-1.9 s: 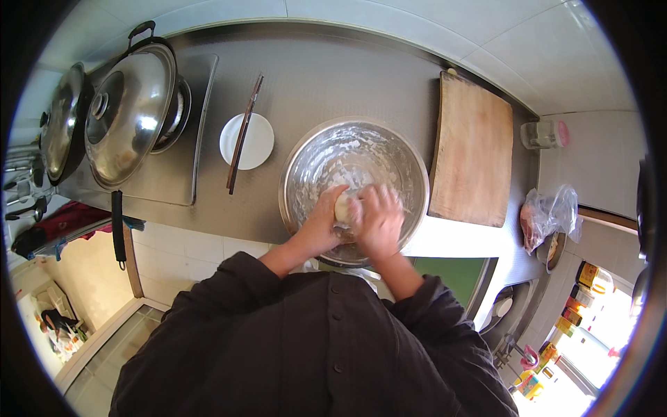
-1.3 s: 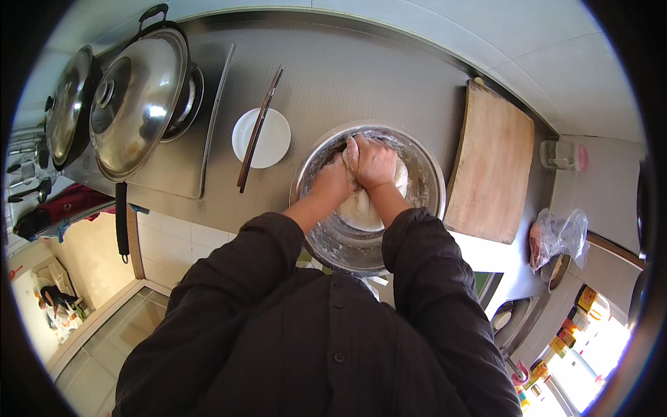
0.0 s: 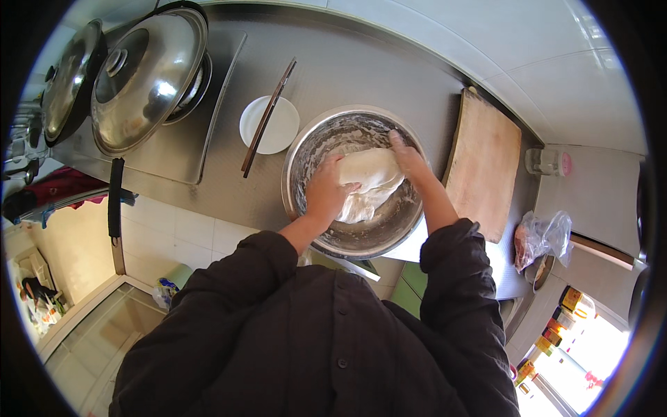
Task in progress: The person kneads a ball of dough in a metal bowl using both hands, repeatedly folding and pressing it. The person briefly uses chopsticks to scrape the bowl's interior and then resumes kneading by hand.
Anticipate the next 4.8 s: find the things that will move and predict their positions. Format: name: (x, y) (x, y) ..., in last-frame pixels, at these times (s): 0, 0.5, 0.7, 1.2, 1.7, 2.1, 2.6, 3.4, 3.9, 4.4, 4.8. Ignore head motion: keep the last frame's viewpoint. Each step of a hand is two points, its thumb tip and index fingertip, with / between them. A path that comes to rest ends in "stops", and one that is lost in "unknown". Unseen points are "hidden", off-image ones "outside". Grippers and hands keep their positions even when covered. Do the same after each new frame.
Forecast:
ball of white dough: (366, 181) (354, 206) (351, 192) (352, 176) (353, 195) (352, 182) (371, 202) (360, 178) (359, 202) (355, 187) (368, 210)
left hand: (355, 185)/(341, 156) (350, 230)/(353, 191) (337, 194)/(337, 164) (353, 177)/(345, 143) (347, 212)/(344, 183) (346, 165)/(333, 146) (365, 221)/(356, 180) (367, 179)/(347, 151) (351, 206)/(345, 183) (358, 179)/(341, 157) (368, 225)/(364, 184)
right hand: (389, 130)/(387, 153) (352, 202)/(361, 192) (344, 169)/(350, 164) (363, 132)/(361, 140) (350, 184)/(353, 174) (335, 132)/(347, 140) (386, 178)/(388, 183) (376, 133)/(373, 141) (353, 186)/(358, 180) (367, 134)/(374, 142) (377, 184)/(380, 190)

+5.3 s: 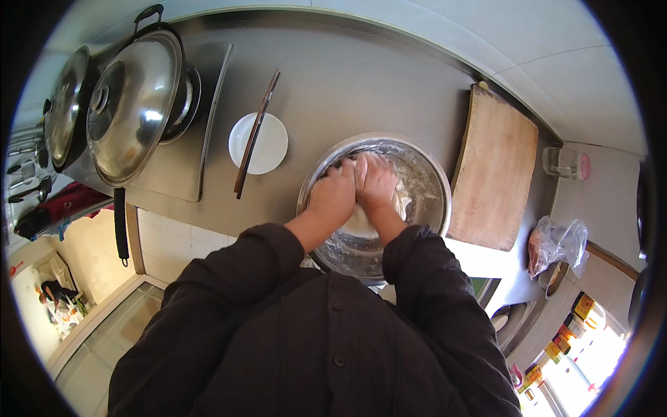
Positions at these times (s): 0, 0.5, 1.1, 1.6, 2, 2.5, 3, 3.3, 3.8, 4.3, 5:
ball of white dough: (362, 203) (360, 235) (363, 201) (388, 212) (368, 212) (368, 189) (372, 211) (368, 197) (392, 203) (364, 205) (377, 224)
left hand: (346, 189)/(343, 167) (358, 242)/(360, 202) (361, 182)/(344, 165) (372, 226)/(364, 185) (355, 216)/(346, 188) (372, 191)/(352, 162) (360, 230)/(360, 195) (365, 190)/(349, 166) (379, 221)/(361, 180) (350, 211)/(346, 181) (374, 242)/(369, 195)
right hand: (358, 159)/(359, 160) (370, 219)/(373, 212) (355, 146)/(363, 156) (412, 176)/(405, 184) (359, 206)/(367, 190) (384, 150)/(382, 156) (365, 202)/(372, 196) (365, 147)/(372, 155) (419, 151)/(403, 175) (351, 206)/(357, 189) (385, 210)/(386, 205)

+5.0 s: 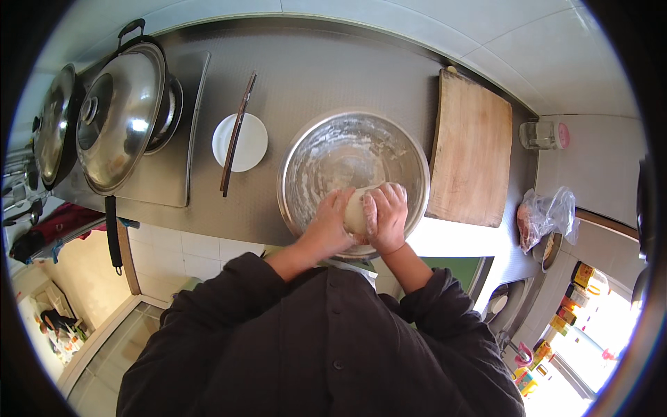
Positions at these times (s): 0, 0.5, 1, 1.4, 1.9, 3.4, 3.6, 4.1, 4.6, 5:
ball of white dough: (360, 213) (348, 190) (372, 188) (357, 197) (346, 172) (350, 204) (339, 203) (343, 185) (346, 209) (342, 193)
left hand: (359, 232)/(349, 186) (348, 188)/(325, 167) (367, 217)/(350, 172) (347, 216)/(343, 187) (341, 161)/(324, 140) (350, 221)/(339, 183) (338, 211)/(327, 183) (348, 176)/(329, 149) (342, 225)/(339, 195) (344, 178)/(323, 164)
right hand: (365, 197)/(366, 194) (337, 144)/(344, 149) (391, 141)/(383, 160) (344, 204)/(348, 191) (334, 121)/(338, 129) (354, 196)/(362, 186) (340, 203)/(345, 185) (350, 139)/(352, 143) (341, 208)/(347, 197) (336, 144)/(342, 147)

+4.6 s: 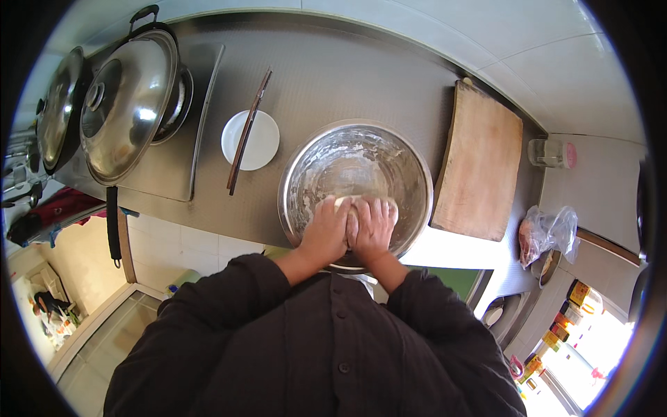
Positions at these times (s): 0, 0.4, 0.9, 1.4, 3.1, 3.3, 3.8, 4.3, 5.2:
ball of white dough: (354, 213) (351, 196) (354, 195) (353, 201) (363, 198) stops
large metal mixing bowl: (355, 196) (355, 196) (355, 196) (355, 196) (366, 187) (365, 190) (369, 194) stops
left hand: (349, 228)/(348, 198) (353, 181)/(332, 165) (347, 182)/(345, 165) (349, 182)/(339, 175) (304, 148)/(300, 131) (302, 149)/(299, 133) (308, 145)/(305, 130) (305, 145)/(303, 131) (311, 144)/(310, 128)
right hand: (350, 212)/(356, 201) (348, 146)/(354, 149) (328, 151)/(331, 153) (335, 152)/(339, 151) (310, 179)/(311, 178) (318, 162)/(318, 161) (338, 144)/(337, 145) (311, 168)/(312, 164) (306, 202)/(310, 202)

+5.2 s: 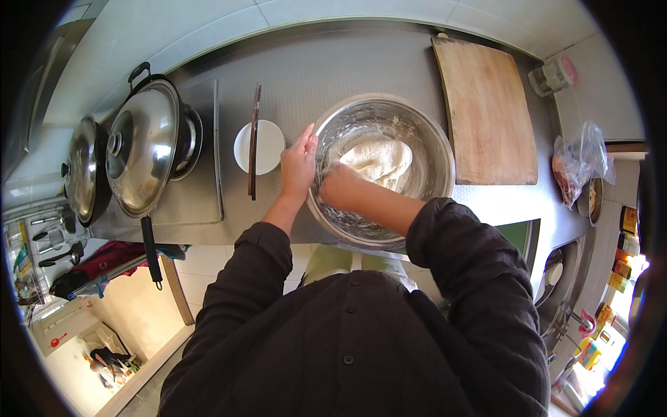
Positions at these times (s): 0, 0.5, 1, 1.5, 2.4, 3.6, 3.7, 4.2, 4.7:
ball of white dough: (375, 169) (367, 189) (378, 153) (360, 195) (365, 188) (369, 186) (366, 185) (344, 175) (359, 179)
large metal mixing bowl: (380, 170) (379, 173) (381, 174) (376, 180) (377, 188) (350, 173) stops
left hand: (315, 136)/(310, 123) (323, 135)/(318, 123) (333, 145)/(324, 128) (336, 135)/(329, 119) (344, 133)/(340, 118) (371, 226)/(343, 197) (364, 217)/(339, 195) (361, 195)/(334, 162) (362, 214)/(346, 189)
right hand: (330, 195)/(334, 195) (367, 192)/(368, 149) (380, 135)/(401, 125) (356, 201)/(342, 179) (344, 204)/(341, 201) (356, 206)/(355, 193) (348, 193)/(351, 185) (347, 165)/(356, 166) (346, 182)/(350, 178)

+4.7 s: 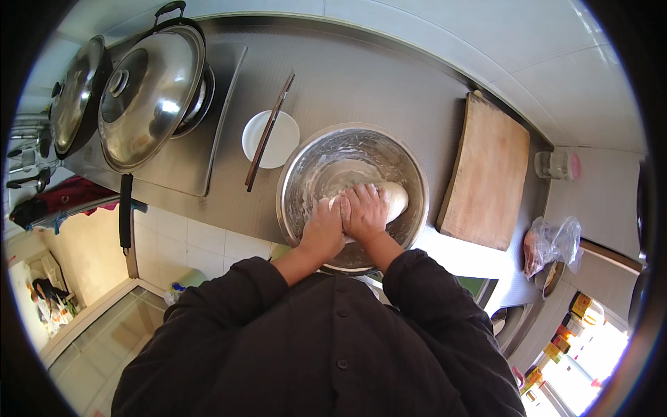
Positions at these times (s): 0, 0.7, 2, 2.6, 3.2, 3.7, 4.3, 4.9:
ball of white dough: (364, 206) (366, 197) (350, 207) (348, 200) (370, 201) (360, 196) (365, 201) (364, 192)
left hand: (345, 231)/(338, 202) (343, 197)/(336, 173) (351, 230)/(346, 183) (343, 201)/(326, 178) (362, 225)/(348, 180) (348, 185)/(338, 172) (365, 219)/(355, 178) (348, 180)/(343, 167)
right hand: (343, 199)/(347, 195) (391, 153)/(397, 167) (355, 202)/(357, 195) (347, 168)/(350, 169) (394, 168)/(387, 180) (352, 177)/(360, 169) (378, 192)/(379, 191) (350, 149)/(359, 158)

